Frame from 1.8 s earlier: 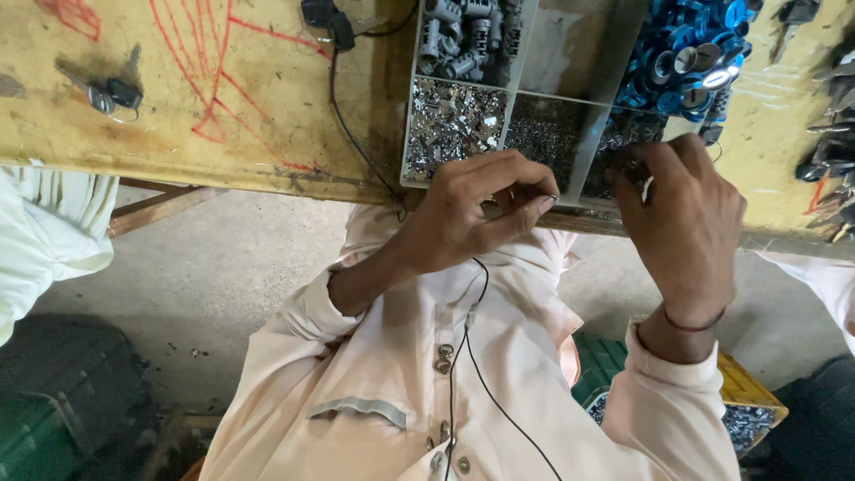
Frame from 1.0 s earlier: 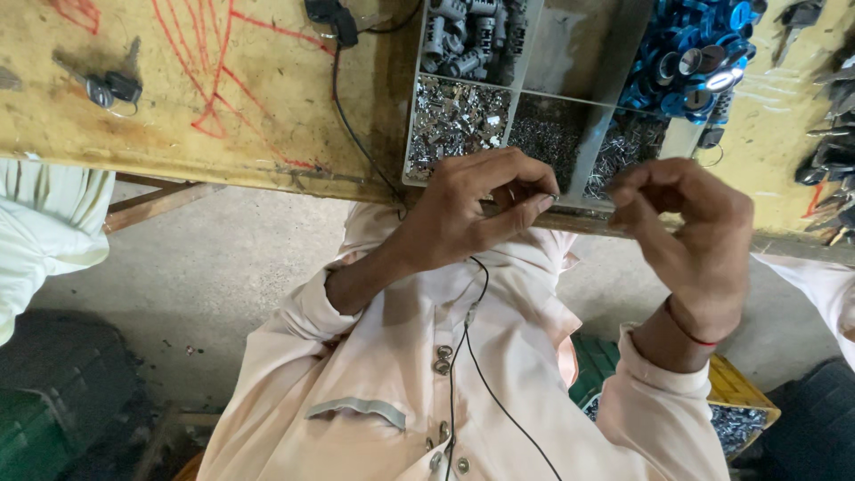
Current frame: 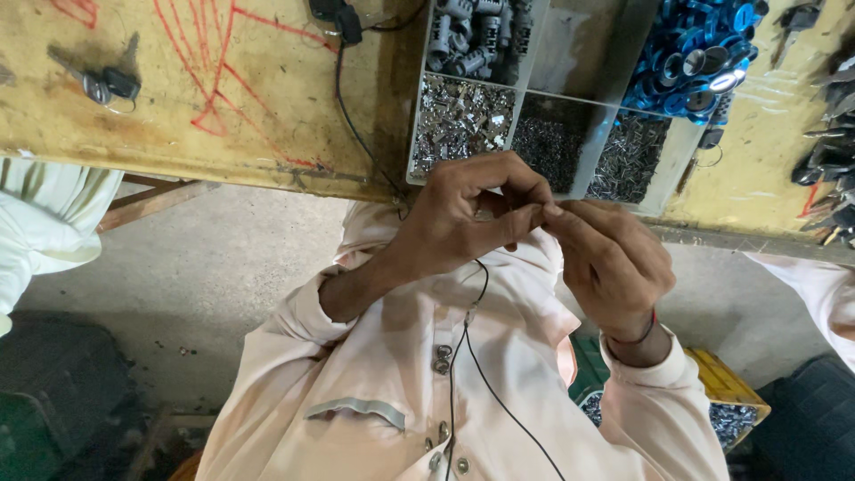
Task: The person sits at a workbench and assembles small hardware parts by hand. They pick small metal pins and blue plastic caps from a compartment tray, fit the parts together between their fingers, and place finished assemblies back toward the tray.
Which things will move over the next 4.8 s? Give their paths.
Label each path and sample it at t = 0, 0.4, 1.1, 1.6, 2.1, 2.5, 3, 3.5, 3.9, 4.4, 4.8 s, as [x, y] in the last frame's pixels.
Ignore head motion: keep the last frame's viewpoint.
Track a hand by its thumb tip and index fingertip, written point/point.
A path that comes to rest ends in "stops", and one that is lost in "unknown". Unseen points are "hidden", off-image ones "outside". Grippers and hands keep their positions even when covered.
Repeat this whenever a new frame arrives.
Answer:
grey lock cylinder: hidden hidden hidden [514, 53] [538, 206] [539, 212] [543, 210] [531, 186] [546, 196] [563, 207] [565, 214]
blue lock cap: hidden hidden hidden hidden hidden hidden hidden [697, 85] [692, 156] [580, 203] [576, 212]
left hand: [538, 216]/[543, 204] [534, 220]/[542, 217] [514, 217]/[521, 209] [510, 214]/[518, 203] [509, 215]/[511, 208] [518, 216]/[510, 213] [541, 226]/[545, 192] [537, 201]/[539, 178] [538, 194]/[553, 180] [543, 230]/[551, 223] [544, 236]/[553, 229]
right hand: [554, 215]/[567, 209] [557, 216]/[567, 214] [570, 143]/[574, 124] [542, 68]/[554, 54] [551, 203]/[537, 180] [552, 210]/[539, 191] [542, 227]/[564, 188] [698, 122]/[704, 93] [693, 156]/[697, 137] [592, 205]/[590, 195] [588, 212]/[592, 201]

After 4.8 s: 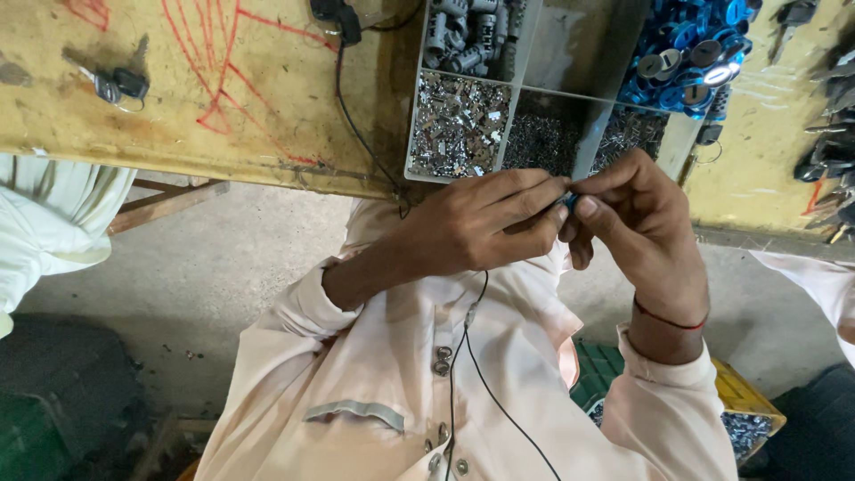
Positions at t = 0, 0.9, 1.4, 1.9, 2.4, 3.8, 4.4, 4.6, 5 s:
grey lock cylinder: [558, 203] [523, 174] [548, 183] [557, 194] hidden hidden hidden hidden hidden
blue lock cap: [570, 202] [539, 170] [561, 182] [570, 192] hidden hidden hidden hidden hidden
black keys on ring with lock cylinder: [709, 131] [709, 131] [702, 139] [763, 177] [562, 177] hidden hidden hidden hidden
left hand: [539, 226]/[547, 218] [534, 177]/[540, 147] [533, 191]/[553, 172] [552, 201]/[564, 179] [552, 220]/[551, 198] [467, 160]/[452, 148] [473, 161]/[458, 155] [473, 156]/[461, 149] [457, 155]/[468, 138]
right hand: [583, 202]/[587, 192] [721, 169]/[756, 147] [701, 162]/[705, 152] [811, 193]/[813, 178] [581, 211]/[610, 207] [537, 176]/[545, 158] [534, 172]/[546, 161] [531, 170]/[544, 157] [535, 162]/[541, 150]

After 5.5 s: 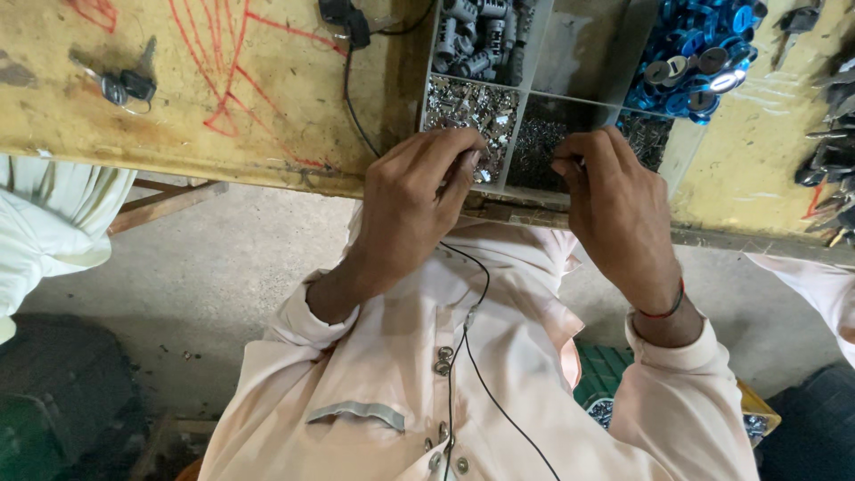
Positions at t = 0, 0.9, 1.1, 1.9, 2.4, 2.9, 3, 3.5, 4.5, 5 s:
small silver metal piece: hidden hidden hidden [459, 153] [516, 187] hidden hidden hidden [555, 196] [554, 197]
left hand: [476, 157]/[474, 143] [473, 154]/[472, 146] [469, 149]/[466, 136] [459, 159]/[445, 145] [514, 187]/[513, 169] [537, 207]/[548, 183] [539, 207]/[549, 181] [535, 226]/[548, 204] [541, 200]/[533, 186] [539, 199]/[549, 177]
right hand: [562, 165]/[568, 151] [547, 169]/[555, 157] [555, 165]/[566, 153] [553, 153]/[566, 145] [549, 194]/[542, 189] [565, 190]/[545, 194] [564, 189]/[546, 192] [562, 205]/[552, 210] [580, 194]/[573, 204] [580, 184]/[562, 195]

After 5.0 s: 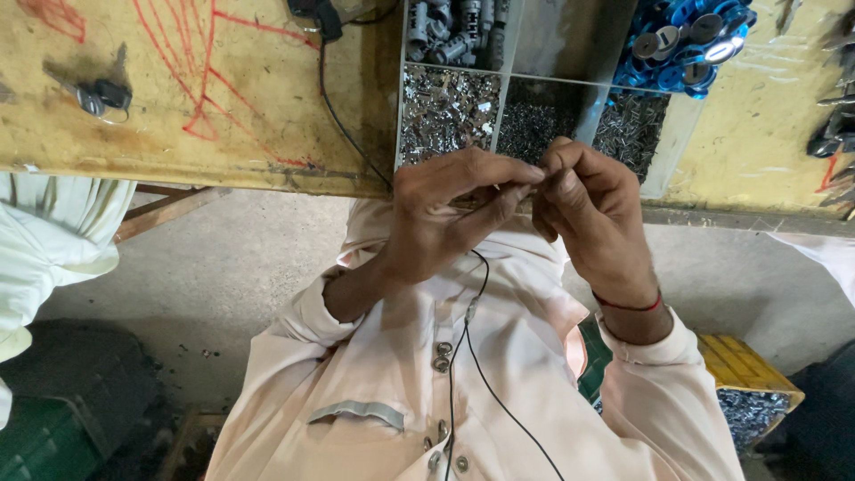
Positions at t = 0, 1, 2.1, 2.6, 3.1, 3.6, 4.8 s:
small silver metal piece: [537, 187] [536, 189] [554, 199] [560, 203] [560, 203] [556, 195] [543, 202]
left hand: [521, 191]/[529, 168] [524, 207]/[524, 189] [547, 207]/[546, 193] [555, 211]/[553, 196] [558, 209]/[555, 195] [544, 199]/[551, 186] [527, 208]/[534, 193]
right hand: [563, 173]/[547, 185] [548, 188]/[554, 170] [628, 163]/[642, 154] [641, 152]/[649, 142] [644, 147]/[646, 147] [561, 199]/[579, 190] [552, 203]/[562, 198]

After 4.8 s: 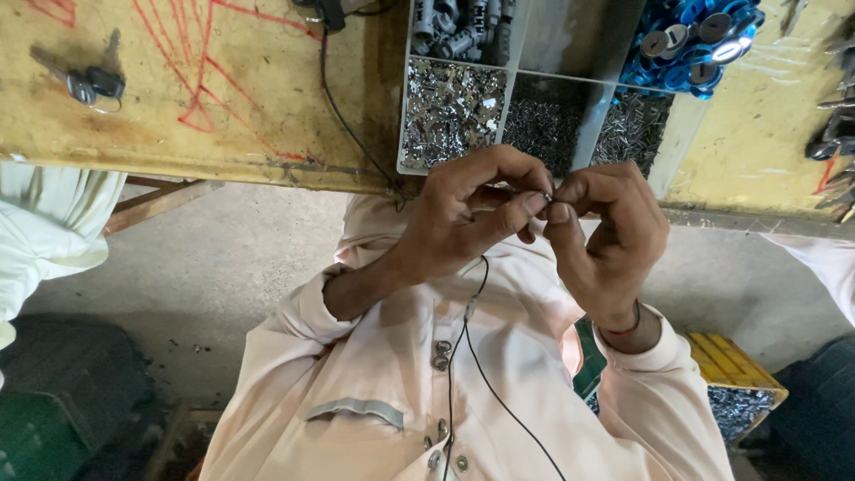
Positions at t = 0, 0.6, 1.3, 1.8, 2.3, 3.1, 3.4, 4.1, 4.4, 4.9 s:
grey lock cylinder: hidden hidden hidden [528, 87] [524, 190] [517, 188] [539, 180] [530, 171] [535, 173] [548, 180]
blue lock cap: hidden hidden hidden hidden hidden hidden hidden [657, 48] [657, 58] [566, 181]
small silver metal piece: [549, 196] [517, 209] [512, 201] [502, 192] hidden hidden hidden hidden hidden hidden
left hand: [533, 203]/[540, 187] [515, 218]/[521, 201] [501, 205]/[504, 193] [490, 194]/[496, 187] [506, 205]/[493, 195] [506, 194]/[491, 188] [532, 200]/[531, 168] [534, 183]/[540, 163] [534, 184]/[541, 167] [537, 207]/[535, 197]
right hand: [558, 198]/[569, 193] [536, 208]/[537, 203] unknown

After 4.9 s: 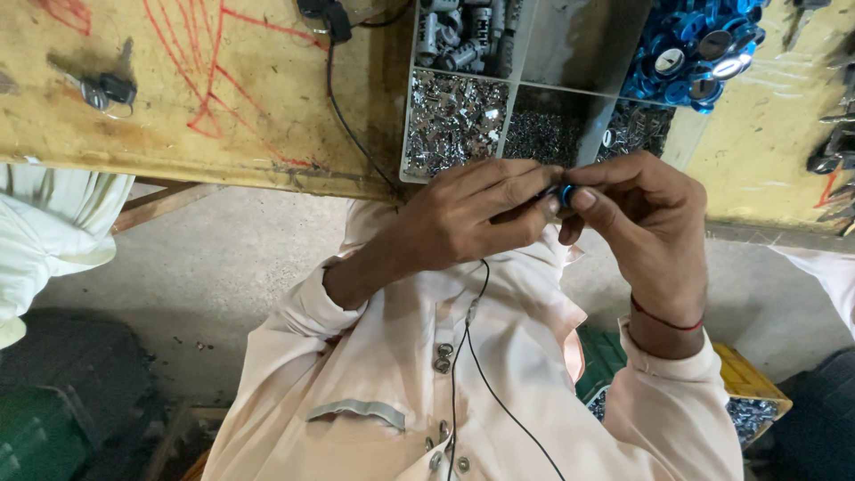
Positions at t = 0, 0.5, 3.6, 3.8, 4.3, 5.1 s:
blue lock cap: [566, 196] [554, 204] [551, 187] [560, 198] [549, 216] hidden
black keys on ring: hidden hidden hidden [663, 213] [588, 216] [794, 112]
left hand: [536, 222]/[535, 212] [535, 227]/[536, 220] [545, 199]/[558, 171] [539, 209]/[565, 178] [530, 227]/[550, 194] [488, 164]/[485, 146]
right hand: [581, 195]/[579, 185] [570, 204]/[575, 195] [834, 107]/[826, 89] [671, 195]/[661, 180] [593, 217]/[583, 186] [747, 165]/[782, 124]

